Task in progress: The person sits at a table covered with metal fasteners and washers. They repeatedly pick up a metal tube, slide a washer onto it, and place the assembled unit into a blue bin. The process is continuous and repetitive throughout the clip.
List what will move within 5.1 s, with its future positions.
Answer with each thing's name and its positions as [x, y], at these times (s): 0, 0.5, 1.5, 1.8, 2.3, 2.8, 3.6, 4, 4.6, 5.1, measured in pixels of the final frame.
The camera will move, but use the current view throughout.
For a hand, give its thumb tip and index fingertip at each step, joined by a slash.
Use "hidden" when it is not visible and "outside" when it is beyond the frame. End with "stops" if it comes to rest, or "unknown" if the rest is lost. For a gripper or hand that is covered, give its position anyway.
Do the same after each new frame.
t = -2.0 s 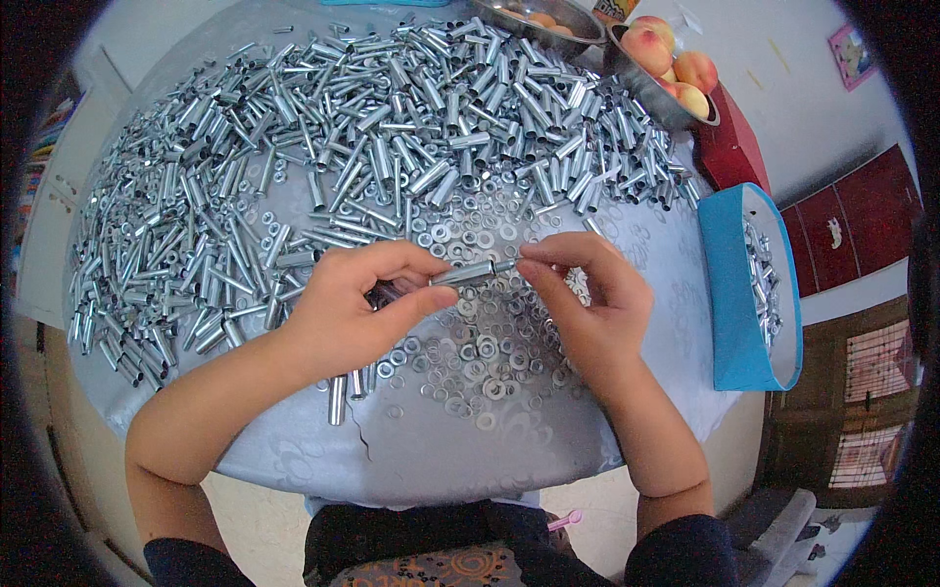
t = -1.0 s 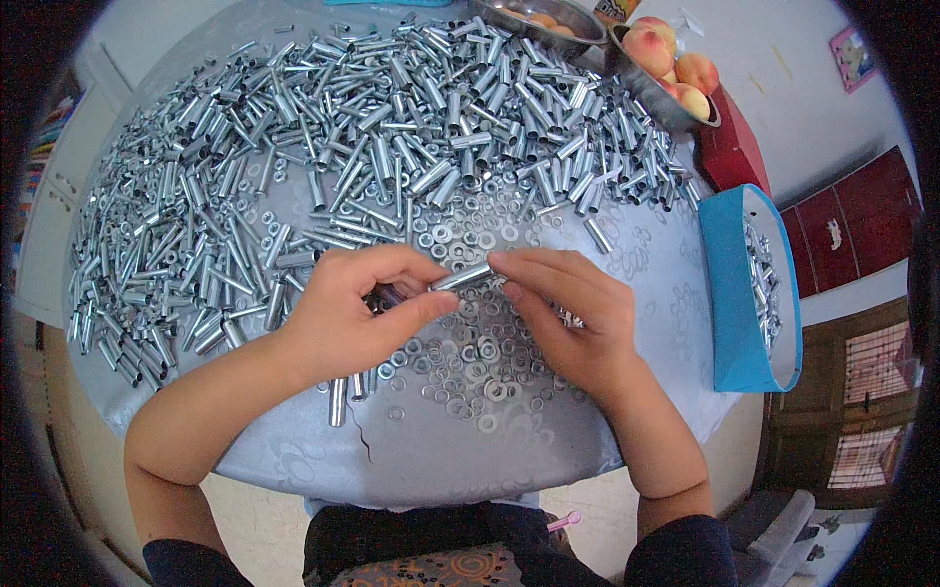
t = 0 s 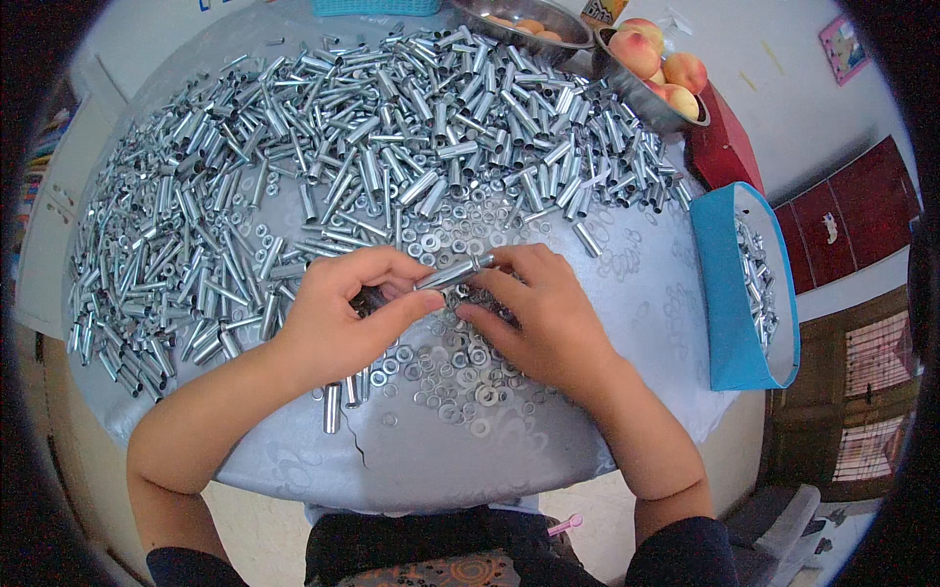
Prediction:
metal sleeve tube with bolt: [449, 274] [448, 280] [451, 288] [451, 293] [449, 288] [451, 290] stops
small hex nut: hidden [518, 251] [494, 278] [496, 285] [489, 283] [489, 285] [489, 289] [488, 291] [489, 287] [491, 297]
right hand: [476, 311]/[480, 282] [510, 274]/[512, 244] [496, 297]/[494, 268] [496, 305]/[495, 275] [505, 299]/[486, 266] [507, 304]/[491, 268] [493, 314]/[494, 293] [492, 314]/[488, 279] [497, 317]/[499, 275] [495, 320]/[499, 281]

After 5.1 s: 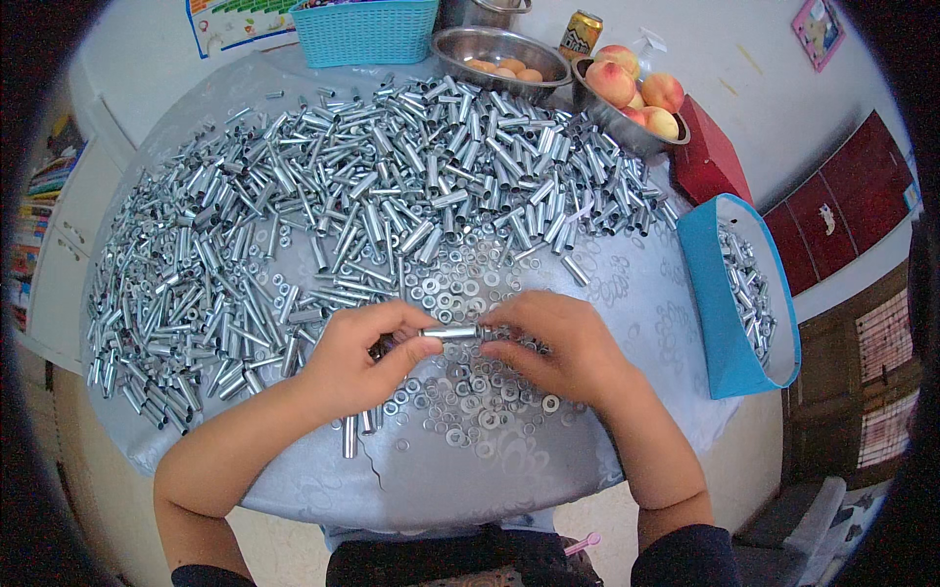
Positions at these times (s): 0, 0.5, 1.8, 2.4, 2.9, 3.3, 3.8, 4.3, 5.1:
metal sleeve tube with bolt: [452, 333] [457, 335] [455, 340] [458, 347] [457, 343] [457, 346] [458, 354] [576, 247] hidden
small hex nut: [486, 332] [489, 332] [488, 342] [492, 353] [490, 348] [492, 350] hidden hidden hidden
left hand: [435, 351]/[430, 335] [436, 350]/[433, 335] [436, 358]/[435, 340] [437, 358]/[444, 331] [435, 356]/[444, 331] [432, 360]/[445, 330] [432, 365]/[447, 339] [419, 343]/[426, 318] [417, 320]/[421, 305]
right hand: [491, 351]/[493, 317] [489, 352]/[488, 316] [481, 368]/[487, 333] [483, 373]/[491, 346] [477, 375]/[491, 350] [480, 370]/[491, 345] [475, 374]/[501, 368] [605, 252]/[568, 295] [526, 282]/[534, 271]

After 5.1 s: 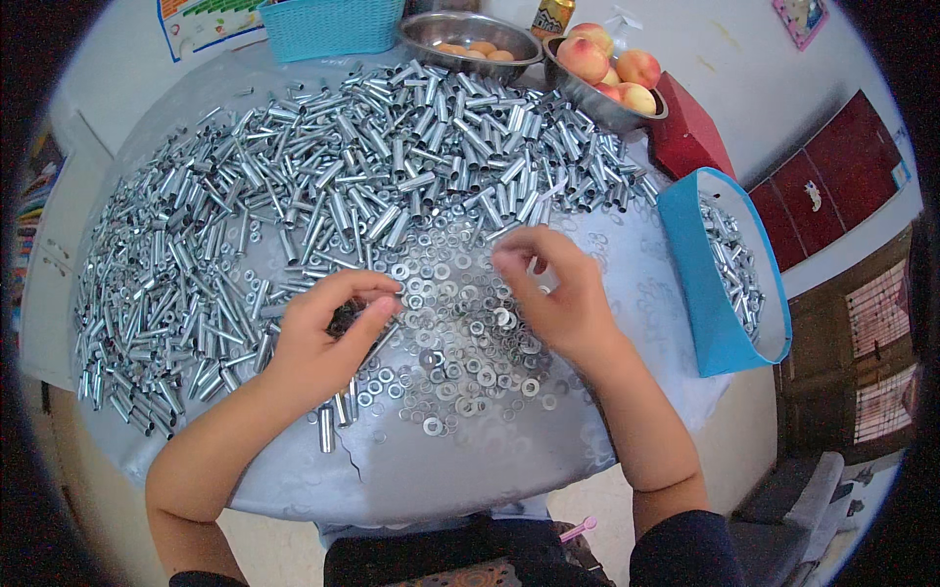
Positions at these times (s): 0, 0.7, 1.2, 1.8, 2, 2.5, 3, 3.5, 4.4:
metal sleeve tube: hidden hidden hidden hidden hidden hidden [386, 284] [391, 285] [413, 326]
threaded metal bolt: [380, 343] [381, 333] [394, 321] [389, 319] [393, 320] [402, 321] [435, 294] [443, 288] [397, 330]
left hand: [388, 307]/[392, 291] [388, 338]/[383, 315] [398, 329]/[397, 312] [385, 332]/[390, 311] [383, 335]/[393, 312] [365, 331]/[390, 296] [368, 291]/[348, 241] [370, 293]/[358, 259] [407, 342]/[411, 308]
right hand: [498, 262]/[507, 250] [467, 379]/[451, 284] [465, 370]/[451, 299] [463, 370]/[448, 300] [447, 352]/[432, 301] [448, 318]/[443, 302] [469, 284]/[463, 281] [489, 267]/[476, 261] [441, 339]/[445, 314]

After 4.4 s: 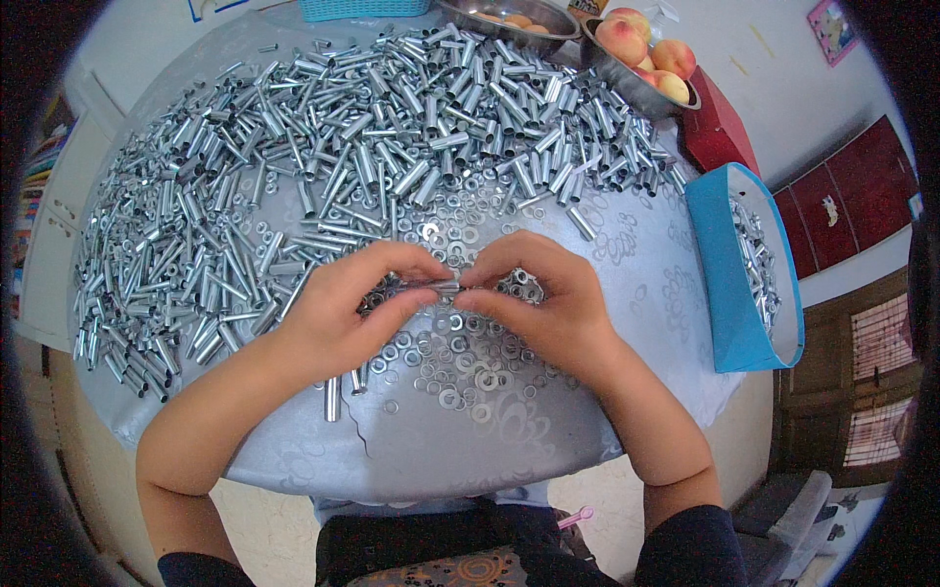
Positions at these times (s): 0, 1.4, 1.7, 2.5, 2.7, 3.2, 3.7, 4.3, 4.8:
metal sleeve tube: [436, 289] [436, 273] [436, 271] [434, 272] [435, 271] [433, 265] stops
threaded metal bolt: [426, 288] [414, 272] [414, 270] [413, 271] [412, 268] [410, 263] stops
left hand: [428, 307]/[436, 269] [426, 295]/[408, 270] [423, 291]/[404, 268] [423, 290]/[406, 269] [421, 288]/[404, 267] [418, 283]/[400, 260] stops
right hand: [466, 305]/[472, 279] [506, 289]/[490, 258] [508, 289]/[494, 266] [505, 285]/[492, 267] [488, 301]/[473, 279] [472, 303]/[467, 282] [474, 319]/[462, 294] stops

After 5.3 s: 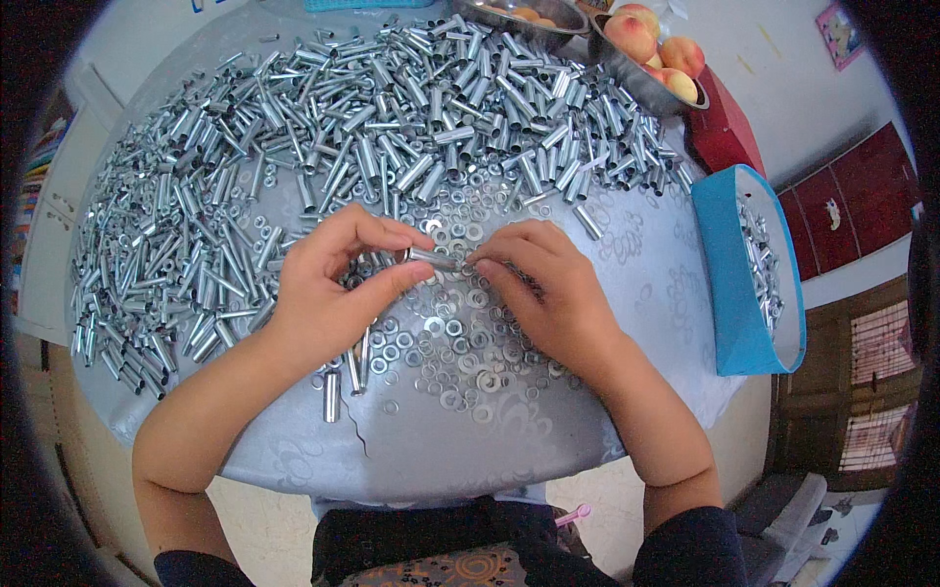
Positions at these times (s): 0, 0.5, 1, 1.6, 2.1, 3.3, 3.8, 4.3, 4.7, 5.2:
metal sleeve tube: [433, 260] [436, 267] [437, 270] [445, 293] hidden [422, 311] [422, 310] [423, 310] hidden hidden
threaded metal bolt: [410, 255] [411, 262] [410, 263] [426, 293] hidden hidden hidden hidden hidden hidden
flat metal washer: [468, 266] [467, 272] [465, 280] [464, 290] hidden [451, 321] stops
left hand: [415, 278]/[396, 252] [420, 286]/[397, 261] [420, 286]/[395, 258] [443, 325]/[444, 277] [438, 324]/[442, 291] [441, 330]/[442, 310] [438, 330]/[441, 308] [440, 333]/[445, 307] [433, 336]/[438, 302] [440, 347]/[438, 310]
right hand: [488, 275]/[485, 260] [479, 280]/[472, 264] [476, 293]/[466, 263] [486, 302]/[482, 267] [468, 320]/[453, 283] [509, 293]/[496, 273] [500, 297]/[489, 274] [485, 325]/[480, 289] [472, 338]/[458, 304] [474, 341]/[458, 312]

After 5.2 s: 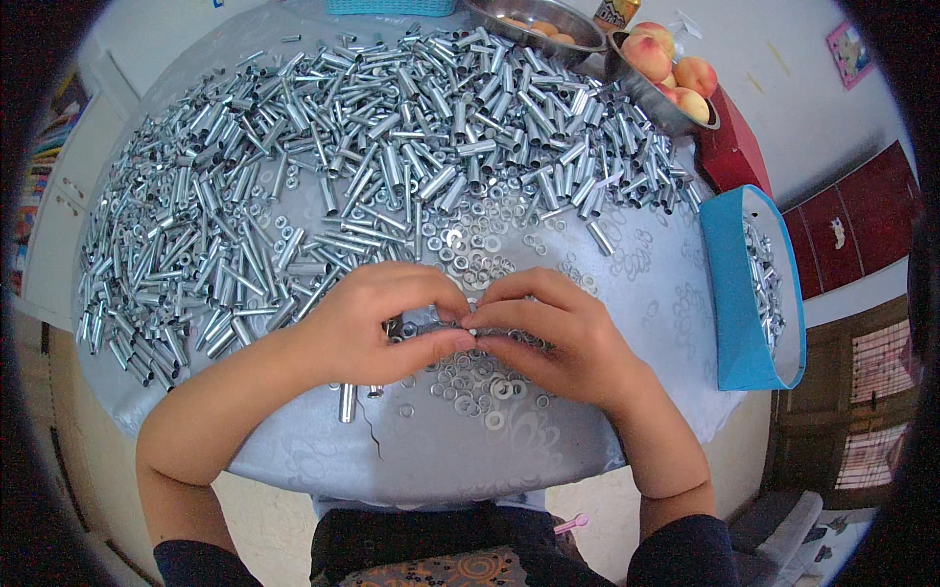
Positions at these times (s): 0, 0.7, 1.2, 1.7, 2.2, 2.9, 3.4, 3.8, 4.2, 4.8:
small hex nut: hidden hidden hidden [522, 274] [473, 333] [474, 339] stops
left hand: [457, 353]/[456, 317] [455, 351]/[456, 325] [457, 349]/[464, 326] [459, 348]/[461, 323] [461, 349]/[461, 318] [452, 352]/[470, 316] [450, 346]/[461, 307] [450, 349]/[466, 303] stops
right hand: [489, 348]/[476, 320] [507, 327]/[496, 304] [523, 304]/[520, 271] [532, 292]/[529, 271] [498, 351]/[477, 326] [486, 362]/[476, 325] [492, 362]/[467, 320] [489, 359]/[481, 317] [484, 359]/[478, 307] [486, 364]/[485, 319]

